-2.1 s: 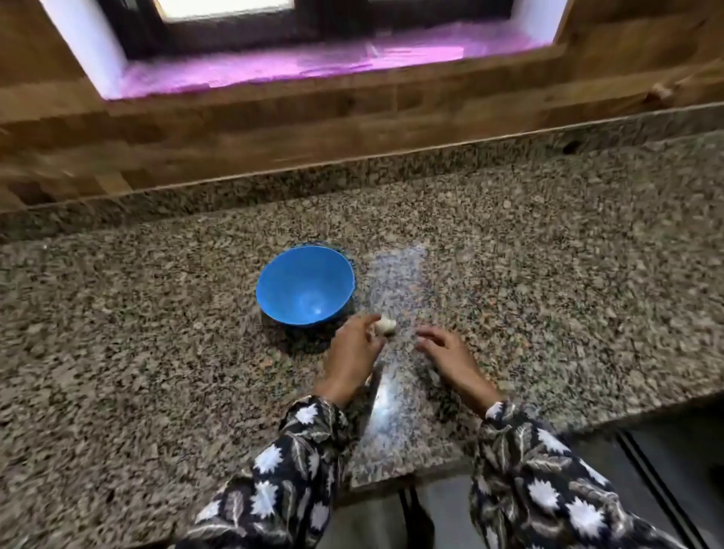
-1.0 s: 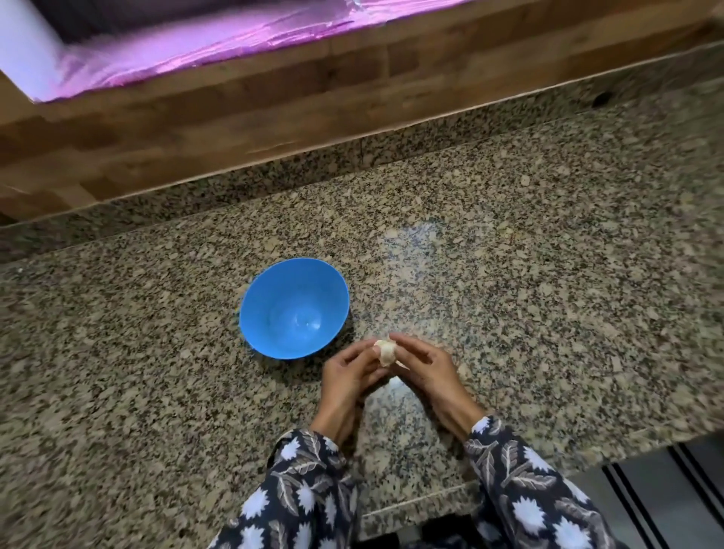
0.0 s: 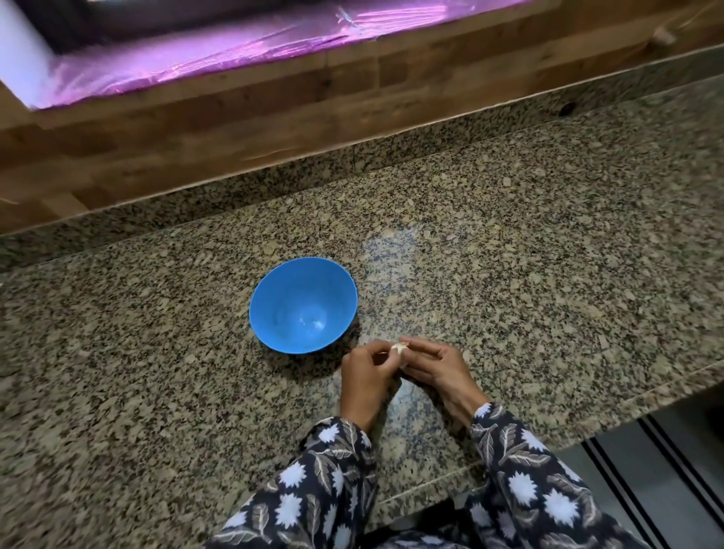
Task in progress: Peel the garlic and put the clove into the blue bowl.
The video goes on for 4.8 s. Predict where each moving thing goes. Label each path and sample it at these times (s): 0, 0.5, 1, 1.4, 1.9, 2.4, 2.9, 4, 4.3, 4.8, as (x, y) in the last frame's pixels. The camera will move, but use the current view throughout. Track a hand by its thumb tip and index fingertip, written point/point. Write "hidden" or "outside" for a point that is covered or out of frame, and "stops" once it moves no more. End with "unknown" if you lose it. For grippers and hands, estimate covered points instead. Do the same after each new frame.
white garlic bulb: (399, 352) (417, 344) stops
garlic clove: hidden (365, 366) (364, 377) (363, 387) (362, 399) (354, 399) (354, 402) (349, 392) (349, 397) (353, 400)
left hand: (398, 348)/(401, 347) (366, 366)/(366, 358) (358, 383)/(357, 383) (363, 388)/(360, 391) (356, 399)/(363, 391) (349, 392)/(353, 399) (348, 396)/(353, 394) stops
right hand: (399, 353)/(396, 338) (410, 351)/(400, 324) (369, 403)/(364, 364) (369, 404)/(365, 366) (368, 396)/(358, 369) (356, 398)/(351, 394) (361, 402)/(356, 404) (369, 392)/(367, 394) (363, 389)/(359, 390) (353, 409)/(349, 401)

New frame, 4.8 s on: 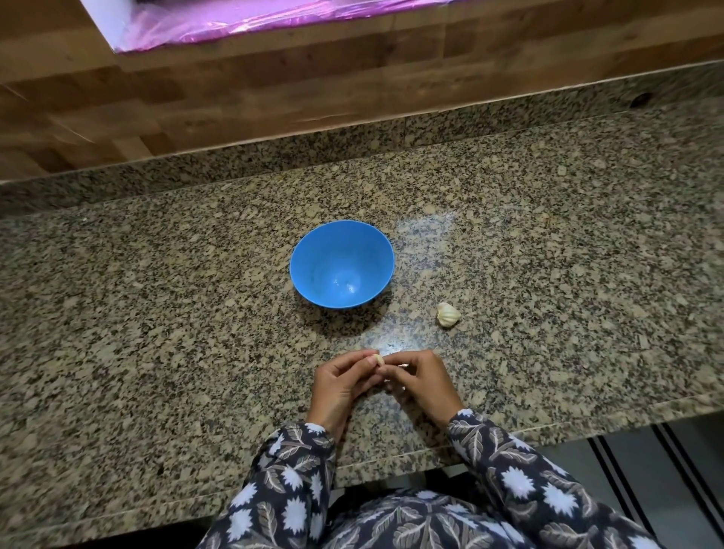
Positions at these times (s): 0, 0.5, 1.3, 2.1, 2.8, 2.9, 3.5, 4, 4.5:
garlic clove: (379, 360) (382, 368) (377, 366) (381, 363) (379, 361) (379, 363) (324, 350) (312, 348) (301, 347)
papery garlic skin: hidden hidden hidden hidden hidden hidden (386, 357) (393, 360) (443, 351)
left hand: (374, 359)/(377, 354) (379, 365)/(384, 358) (374, 358)/(378, 356) (376, 360)/(376, 348) (372, 362)/(376, 353) (371, 362)/(377, 351) (318, 354)/(317, 342) (316, 360)/(316, 342) (395, 376)/(368, 336)
right hand: (378, 368)/(375, 361) (382, 375)/(375, 382) (378, 364)/(374, 360) (383, 359)/(380, 358) (385, 364)/(381, 364) (385, 363)/(381, 363) (390, 360)/(387, 358) (398, 361)/(393, 355) (447, 358)/(444, 349)

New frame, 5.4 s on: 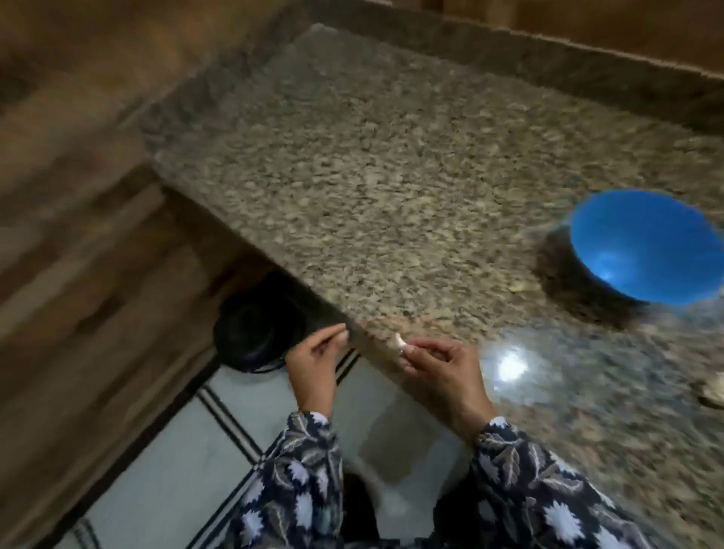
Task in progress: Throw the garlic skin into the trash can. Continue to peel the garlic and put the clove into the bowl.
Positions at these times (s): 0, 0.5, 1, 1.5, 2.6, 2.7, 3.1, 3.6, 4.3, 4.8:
papery garlic skin: (399, 342) (180, 350) (192, 306) (246, 326) hidden hidden hidden hidden hidden hidden
left hand: (342, 334)/(345, 325) (147, 362)/(153, 355) (156, 339)/(163, 337) (225, 342)/(232, 335) (185, 318)/(196, 311) (192, 303)/(200, 296) (378, 299)/(389, 293) (522, 290)/(533, 285) (617, 256)/(625, 252) (683, 385)/(699, 375)
right hand: (401, 350)/(398, 345) (187, 353)/(180, 351) (198, 307)/(192, 306) (249, 324)/(250, 328) (205, 290)/(204, 296) (216, 285)/(215, 288) (430, 338)/(424, 329) outside/(709, 434) outside (709, 390)/outside

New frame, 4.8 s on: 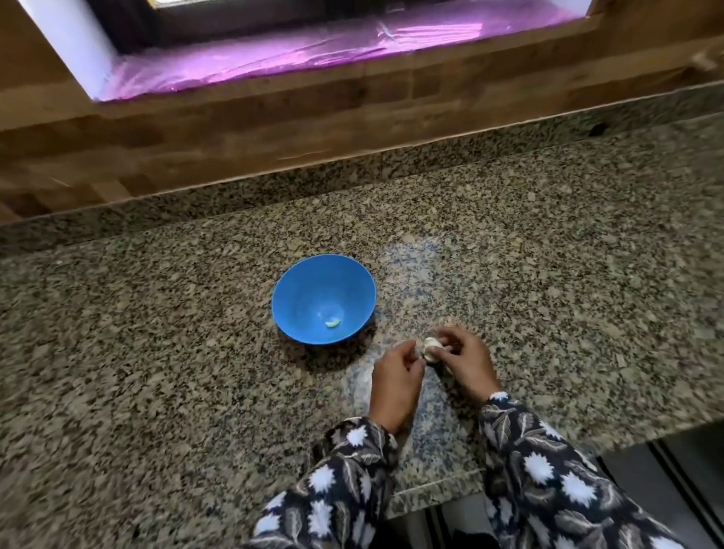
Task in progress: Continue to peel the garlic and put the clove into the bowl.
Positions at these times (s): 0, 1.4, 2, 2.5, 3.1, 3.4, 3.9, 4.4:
white garlic bulb: (432, 349) (426, 339) (454, 341) stops
garlic clove: hidden hidden hidden hidden (384, 373) (391, 373) (403, 374) (402, 382)
left hand: (418, 359)/(419, 343) (415, 342)/(418, 330) (398, 369)/(401, 366) (394, 371)/(390, 367) (382, 369)/(382, 373) (390, 365)/(386, 369) (400, 372)/(401, 365) (398, 374)/(396, 384)
right hand: (428, 349)/(432, 332) (424, 342)/(419, 327) (450, 352)/(443, 335) (410, 383)/(402, 354) (411, 385)/(404, 352) (410, 377)/(404, 354) (404, 379)/(400, 383) (402, 381)/(394, 380)

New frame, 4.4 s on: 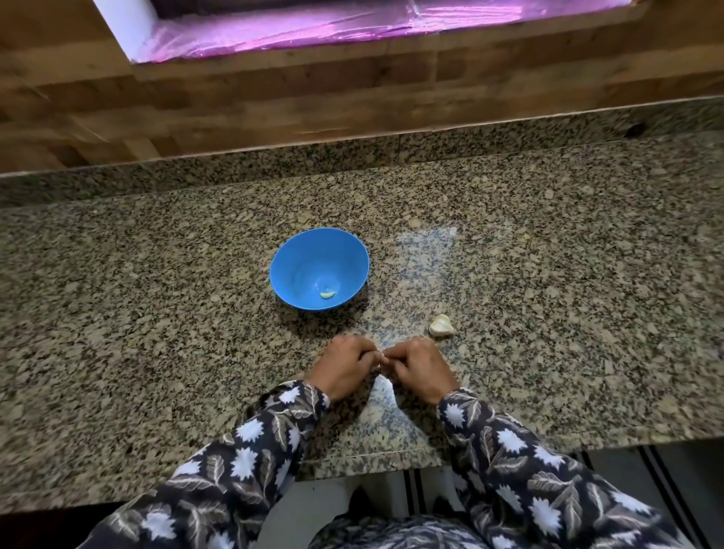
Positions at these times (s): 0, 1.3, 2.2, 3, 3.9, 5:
garlic clove: (381, 357) (381, 356) (386, 366) (383, 360) (391, 369) (392, 364)
left hand: (378, 348)/(376, 358) (375, 352)/(377, 359) (381, 360)/(385, 367) (383, 360)/(387, 363) (392, 368)/(384, 373) (392, 369)/(388, 355)
right hand: (382, 355)/(375, 354) (389, 348)/(382, 351) (393, 358)/(386, 359) (386, 360)/(382, 356) (392, 365)/(386, 363) (394, 369)/(390, 361)

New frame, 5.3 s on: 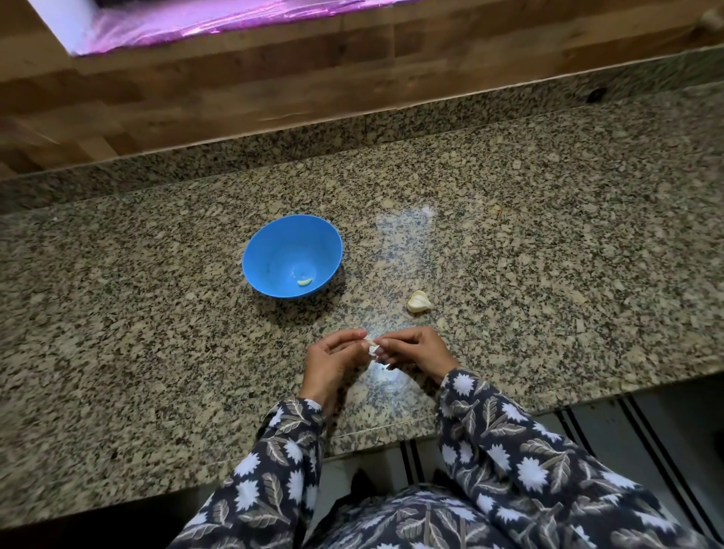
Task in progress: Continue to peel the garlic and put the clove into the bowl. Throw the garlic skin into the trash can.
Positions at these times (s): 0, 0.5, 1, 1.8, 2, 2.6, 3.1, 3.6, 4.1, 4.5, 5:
garlic clove: (366, 345) (331, 347) (297, 349) (297, 349) (297, 349) (297, 349) (297, 349) hidden hidden hidden hidden
papery garlic skin: (377, 349) (392, 337) hidden hidden hidden hidden hidden hidden hidden hidden hidden
left hand: (368, 346)/(365, 335) (318, 349)/(317, 331) (402, 336)/(404, 308) (383, 381)/(394, 357) (342, 404)/(362, 375) (389, 411)/(403, 394) (342, 386)/(346, 384) outside outside outside outside
right hand: (383, 346)/(376, 336) (395, 336)/(392, 335) (432, 340)/(430, 337) (436, 337)/(430, 337) (436, 338)/(431, 337) (435, 339)/(432, 337) (406, 348)/(405, 346) outside outside outside outside

